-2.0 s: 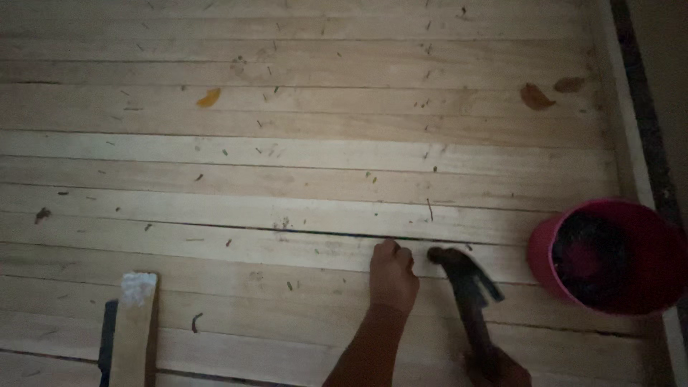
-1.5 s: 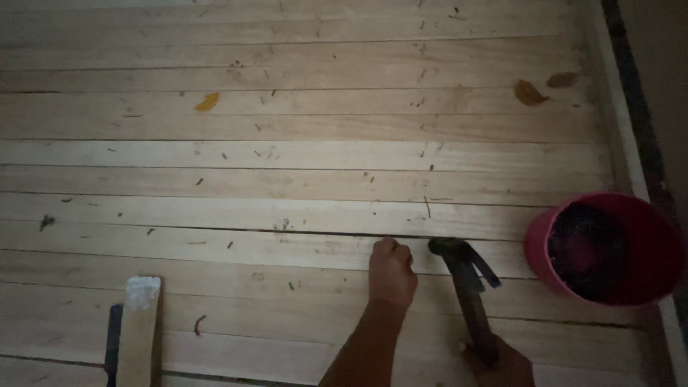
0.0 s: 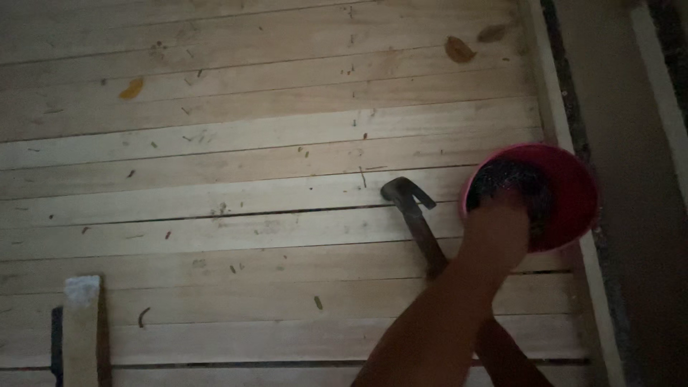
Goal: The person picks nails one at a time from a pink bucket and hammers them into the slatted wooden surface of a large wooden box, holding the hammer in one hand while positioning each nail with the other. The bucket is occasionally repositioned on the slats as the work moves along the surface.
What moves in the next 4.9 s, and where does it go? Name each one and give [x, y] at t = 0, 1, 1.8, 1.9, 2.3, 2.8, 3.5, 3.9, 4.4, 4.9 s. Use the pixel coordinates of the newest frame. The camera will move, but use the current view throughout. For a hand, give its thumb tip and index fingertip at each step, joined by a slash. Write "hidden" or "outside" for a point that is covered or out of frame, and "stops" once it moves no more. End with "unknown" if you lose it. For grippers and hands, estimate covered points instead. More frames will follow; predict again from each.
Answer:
claw hammer: [413, 213] [413, 204] [419, 255] [419, 262] [416, 264] [422, 280] [412, 282] [414, 284] [407, 284] [417, 282]
small metal nail: hidden [487, 215] [352, 257] [353, 258] [360, 261] [368, 264] [368, 263] [367, 263] hidden hidden
left hand: [518, 228]/[513, 220] [488, 211]/[488, 201] [348, 259]/[351, 253] [349, 259]/[352, 254] [356, 264]/[358, 260] [365, 267]/[365, 264] [364, 265]/[363, 263] [362, 265]/[363, 263] [362, 266]/[362, 266] [348, 267]/[349, 267]
right hand: [426, 291]/[438, 280] [429, 282]/[442, 268] [421, 321]/[432, 330] [421, 329]/[435, 336] [421, 336]/[438, 336] [427, 351]/[445, 346] [418, 354]/[435, 344] [418, 352]/[437, 343] [419, 357]/[441, 351] [423, 352]/[443, 348]

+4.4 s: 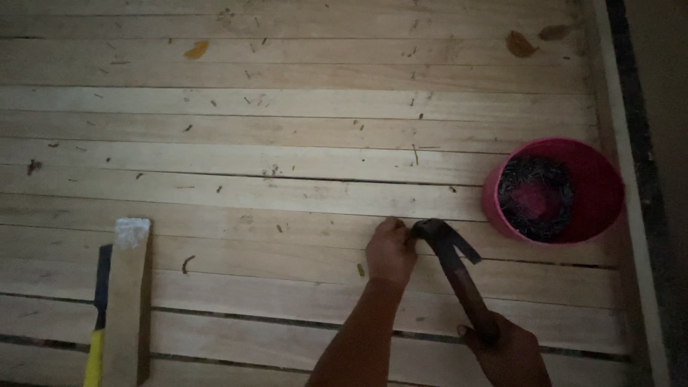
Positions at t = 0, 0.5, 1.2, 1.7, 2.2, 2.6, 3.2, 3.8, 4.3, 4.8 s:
claw hammer: [451, 261] [462, 260] [476, 263] [453, 259] [455, 261] [452, 257] [465, 182] [463, 200] [473, 186] [495, 250]
left hand: [412, 236]/[411, 236] [398, 235]/[399, 235] [394, 239]/[393, 237] [392, 238]/[393, 236] [391, 238]/[391, 236] [393, 237]/[392, 235] [528, 219]/[532, 209] [548, 215]/[541, 216] [558, 199]/[559, 194] [526, 181]/[519, 170]
right hand: [461, 330]/[481, 330] [466, 326]/[483, 327] [464, 327]/[480, 302] [462, 323]/[477, 324] [464, 326]/[478, 326] [463, 325]/[476, 319] [479, 267]/[492, 265] [480, 282]/[495, 285] [479, 270]/[495, 284] [489, 287]/[500, 293]

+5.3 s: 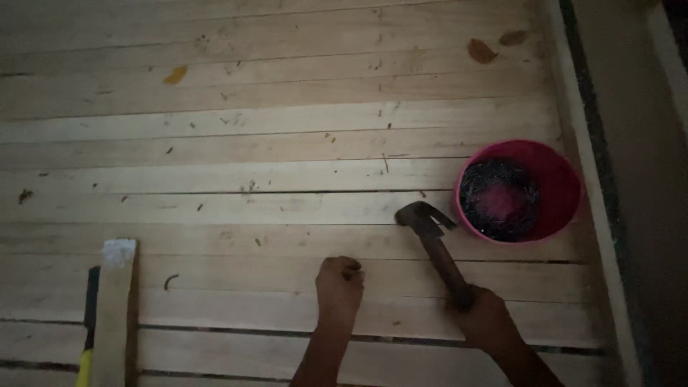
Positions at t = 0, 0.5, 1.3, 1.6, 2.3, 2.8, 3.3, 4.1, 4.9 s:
claw hammer: [432, 240] [433, 240] [435, 269] [435, 273] [439, 272] [436, 272] [437, 285] stops
small metal nail: [358, 272] [354, 279] [368, 283] [371, 283] [375, 270] stops
left hand: [358, 272]/[356, 263] [357, 281]/[351, 264] [366, 282]/[370, 276] [366, 281]/[365, 269] [367, 274]/[372, 266] [356, 268]/[361, 259] [369, 274]/[371, 266] [372, 276]/[374, 270] [375, 274]/[377, 271]
right hand: [445, 305]/[457, 304] [442, 307]/[456, 304] [440, 335]/[456, 336] [438, 340]/[454, 343] [441, 339]/[455, 341] [441, 341]/[455, 341] [443, 352]/[457, 356] [442, 357]/[457, 352] [441, 356]/[455, 347]

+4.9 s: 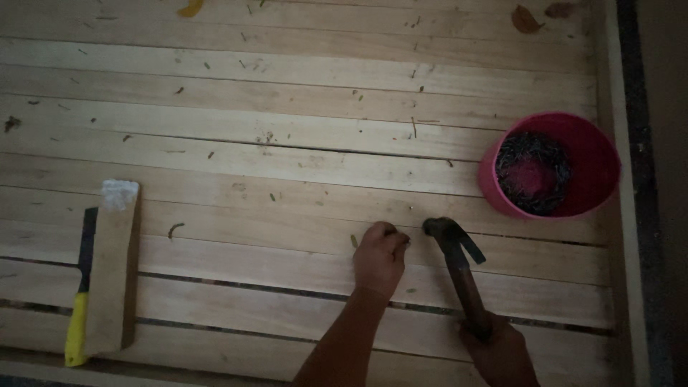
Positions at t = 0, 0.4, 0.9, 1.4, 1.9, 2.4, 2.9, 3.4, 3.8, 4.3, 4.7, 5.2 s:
claw hammer: [457, 261] [457, 265] [444, 272] [448, 272] [452, 264] [466, 267] [444, 270] [453, 266] [553, 222] [606, 192] [631, 177] [439, 191]
pink bucket of nails: [548, 166] [548, 166] [548, 166] [548, 166] [548, 166] [548, 166] [548, 166] [548, 166] [548, 166] [555, 159] [525, 132] [285, 141]
left hand: [404, 242]/[406, 239] [402, 244]/[406, 240] [400, 244]/[405, 237] [386, 239]/[388, 236] [382, 241]/[384, 239] [380, 238]/[380, 237] [381, 239]/[385, 238] [383, 236]/[386, 238] [422, 205]/[424, 202] [518, 174]/[492, 157] [461, 156]/[457, 142] [271, 173]/[251, 167]
right hand: [459, 329]/[470, 322] [463, 336]/[472, 318] [455, 344]/[466, 322] [458, 345]/[471, 327] [455, 336]/[470, 333] [460, 341]/[477, 339] [456, 343]/[468, 334] [467, 339]/[480, 337] [518, 291]/[531, 309] [553, 258]/[567, 279] [547, 247]/[555, 266] [422, 262]/[435, 276]

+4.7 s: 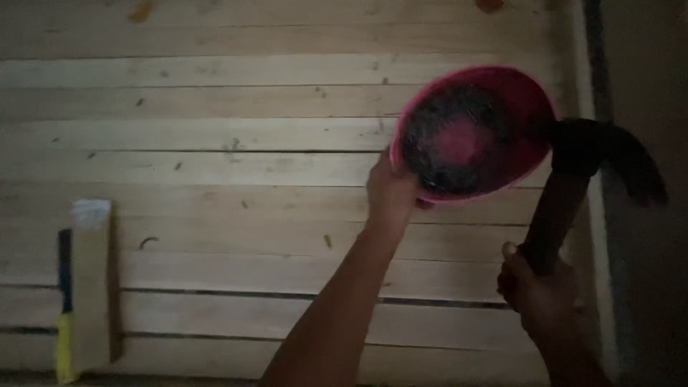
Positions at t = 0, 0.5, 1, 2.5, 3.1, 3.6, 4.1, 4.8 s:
claw hammer: [572, 174] [396, 198] [398, 197] [385, 240] [391, 251] [428, 291] [434, 313] [432, 311]
pink bucket of nails: [474, 134] [245, 157] [248, 166] stops
small metal nail: hidden hidden hidden hidden [252, 190] [300, 236] [356, 293] [378, 284]
left hand: [413, 163]/[411, 147] [234, 192]/[216, 186] [260, 173]/[261, 161] [251, 189]/[249, 180] [246, 189]/[248, 176] [295, 238]/[294, 229] [354, 294]/[353, 285] [376, 284]/[377, 280]
right hand: [499, 245]/[507, 263] [384, 268]/[397, 280] [379, 268]/[389, 284] [372, 310]/[382, 325] [381, 322]/[391, 335] [424, 361]/[435, 364] [439, 383]/outside [435, 380]/[451, 380]

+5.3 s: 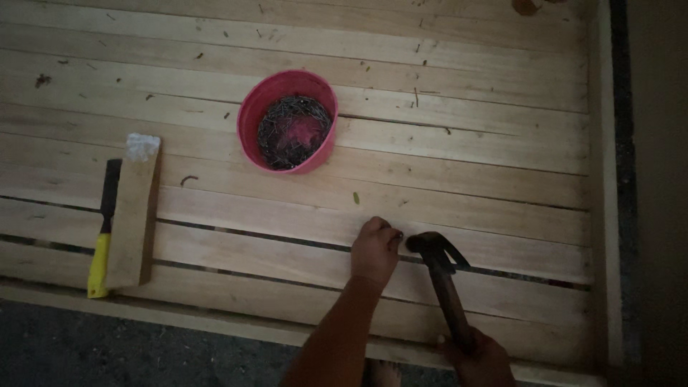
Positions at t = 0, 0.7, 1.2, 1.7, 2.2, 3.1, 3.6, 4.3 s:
claw hammer: [442, 275] [437, 266] [449, 260] [434, 263] [432, 261] [420, 234] [417, 229] [418, 236]
left hand: [396, 237]/[398, 235] [393, 237]/[394, 234] [378, 238]/[381, 237] [378, 240]/[380, 236] [379, 242]/[379, 238] [305, 138]/[308, 122] [293, 146]/[296, 143] [283, 128]/[280, 115]
right hand: [439, 337]/[452, 335] [435, 329]/[452, 331] [443, 326]/[455, 332] [431, 327]/[446, 334] [436, 328]/[448, 333] [411, 293]/[427, 305] [404, 287]/[420, 299] [400, 295]/[416, 309]

